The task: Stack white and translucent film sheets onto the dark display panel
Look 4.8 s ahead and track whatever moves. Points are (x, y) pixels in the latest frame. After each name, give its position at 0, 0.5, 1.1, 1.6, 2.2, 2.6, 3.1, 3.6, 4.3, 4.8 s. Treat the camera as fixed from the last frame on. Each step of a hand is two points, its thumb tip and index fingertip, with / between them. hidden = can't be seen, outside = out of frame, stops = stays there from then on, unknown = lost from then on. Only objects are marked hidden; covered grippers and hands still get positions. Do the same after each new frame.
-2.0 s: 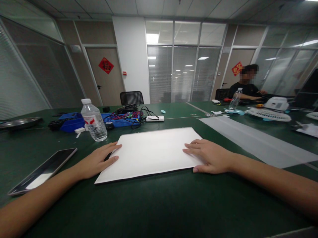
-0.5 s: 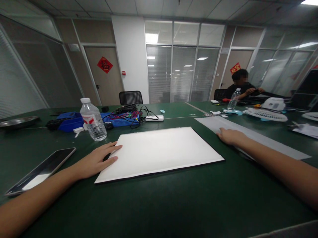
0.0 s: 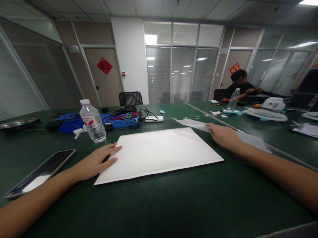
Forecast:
translucent film sheet: (221, 132) (173, 150) (169, 151) (161, 152) (158, 152) stops
right hand: (211, 130)/(207, 125) (197, 155)/(186, 146) (201, 137)/(206, 136) (198, 141)/(203, 140) (196, 143)/(196, 139) (196, 144)/(195, 140) (198, 142)/(199, 140) (198, 142)/(199, 141) (199, 140)/(198, 140) (203, 132)/(199, 134)

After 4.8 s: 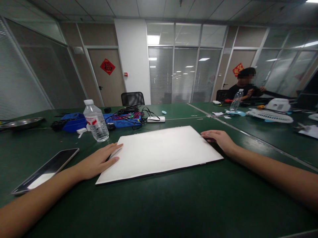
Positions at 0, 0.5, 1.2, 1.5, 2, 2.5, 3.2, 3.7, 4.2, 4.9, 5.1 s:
dark display panel: (158, 153) (162, 145) (161, 137) (160, 138) (160, 138) (163, 152) (216, 119) (224, 117) (205, 124) (158, 154) (158, 154)
white sheet: (158, 151) (162, 142) (161, 133) (160, 134) (160, 134) (162, 144) hidden hidden hidden (247, 138) (247, 138)
translucent film sheet: (158, 151) (162, 142) (161, 133) (160, 134) (160, 134) (162, 144) hidden hidden hidden (245, 136) (245, 136)
right hand: (205, 134)/(201, 135) (210, 130)/(207, 118) (212, 126)/(208, 126) (211, 128)/(208, 127) (211, 129)/(218, 117) (206, 143)/(198, 142) (235, 118)/(235, 112) (243, 116)/(243, 115) (225, 122)/(226, 117) (202, 143)/(196, 136) (209, 137)/(208, 127)

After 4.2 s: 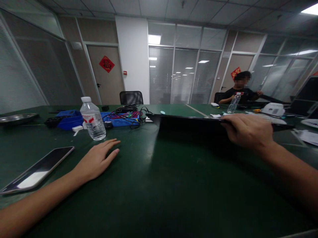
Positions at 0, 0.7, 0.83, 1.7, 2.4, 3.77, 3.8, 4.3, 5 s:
dark display panel: (204, 126) (155, 155) stops
translucent film sheet: hidden (242, 138) (242, 138) hidden (185, 142) (156, 153) (155, 153) (156, 153) (152, 154)
left hand: (118, 150)/(119, 142) (120, 160)/(127, 150) (119, 159)/(126, 150) (118, 158)/(125, 150) (120, 159)/(126, 150) (114, 151)/(115, 145) stops
right hand: (224, 125)/(224, 120) (200, 145)/(194, 137) (206, 139)/(206, 129) unknown

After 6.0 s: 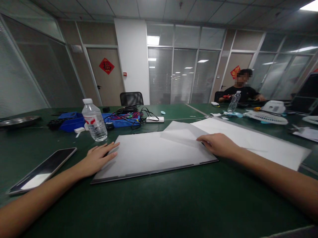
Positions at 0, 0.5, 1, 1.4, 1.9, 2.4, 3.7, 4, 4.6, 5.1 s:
translucent film sheet: (204, 138) (176, 143) (165, 145) (162, 146) (157, 151) (153, 153) (153, 153) hidden hidden hidden
translucent film sheet: (247, 138) (247, 138) (247, 138) (247, 138) (247, 138) (247, 138) (190, 141) (178, 146) (165, 147) (158, 150)
right hand: (204, 142)/(198, 141) (199, 146)/(195, 141) (197, 153)/(189, 144) (197, 148)/(193, 147) (198, 156)/(188, 149) (202, 140)/(199, 131) (198, 152)/(191, 151) (199, 145)/(195, 143) (197, 147)/(191, 143) (197, 154)/(189, 151)

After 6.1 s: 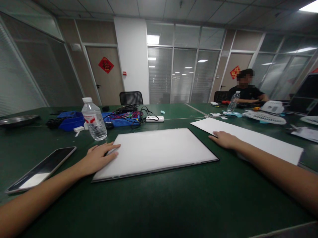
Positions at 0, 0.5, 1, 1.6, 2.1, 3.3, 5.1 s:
white sheet: (243, 138) (241, 137) (191, 135) (177, 143) (162, 146) (155, 152) (154, 142)
right hand: (208, 136)/(212, 133) (213, 133)/(213, 134) (199, 146)/(196, 145) (202, 137)/(205, 138) (200, 137)/(201, 138) (194, 145)/(195, 144) (205, 154)/(197, 152)

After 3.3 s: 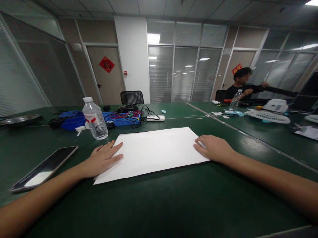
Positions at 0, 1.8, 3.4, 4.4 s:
white sheet: (156, 151) (154, 142) hidden (245, 136)
left hand: (122, 154)/(120, 143) (115, 154)/(120, 141) (124, 142)/(123, 136) (122, 138)/(121, 136)
right hand: (195, 145)/(196, 143) (207, 154)/(198, 152) unknown

